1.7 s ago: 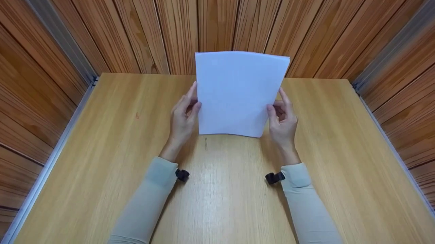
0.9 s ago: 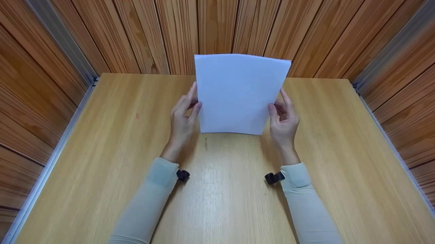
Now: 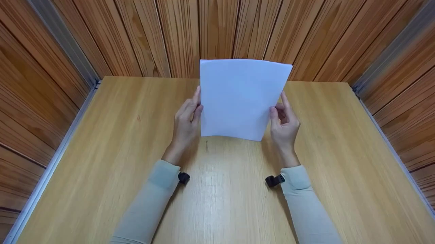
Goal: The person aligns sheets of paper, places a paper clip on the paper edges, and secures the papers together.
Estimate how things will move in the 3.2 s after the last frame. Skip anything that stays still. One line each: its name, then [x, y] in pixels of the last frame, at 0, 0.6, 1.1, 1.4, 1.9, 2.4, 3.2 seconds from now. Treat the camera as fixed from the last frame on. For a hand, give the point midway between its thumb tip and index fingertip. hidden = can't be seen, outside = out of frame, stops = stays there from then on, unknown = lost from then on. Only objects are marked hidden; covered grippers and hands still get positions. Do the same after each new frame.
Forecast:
right hand: [281, 101] [281, 102] [280, 102] [280, 102] [281, 100] [281, 99] [287, 89]

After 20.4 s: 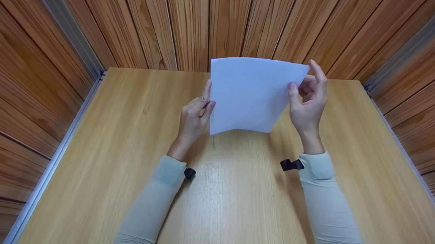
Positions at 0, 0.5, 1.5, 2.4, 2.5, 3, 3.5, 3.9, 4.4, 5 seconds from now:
right hand: [305, 73] [304, 77] [301, 86] [298, 91] [298, 91] [297, 92] stops

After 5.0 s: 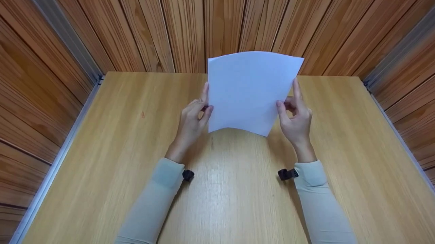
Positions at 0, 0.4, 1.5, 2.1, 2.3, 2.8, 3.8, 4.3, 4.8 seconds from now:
stack of white paper sheets: [247, 91] [247, 90] [248, 88] [246, 89] [245, 91] [240, 98] [239, 101] [238, 102] [242, 103]
left hand: [213, 96] [215, 101] [214, 98] [213, 98] [212, 101] [205, 93] [205, 92] [205, 92] [208, 93]
right hand: [290, 91] [288, 93] [285, 98] [282, 98] [283, 98] [279, 99] [277, 101] [276, 100] [281, 98]

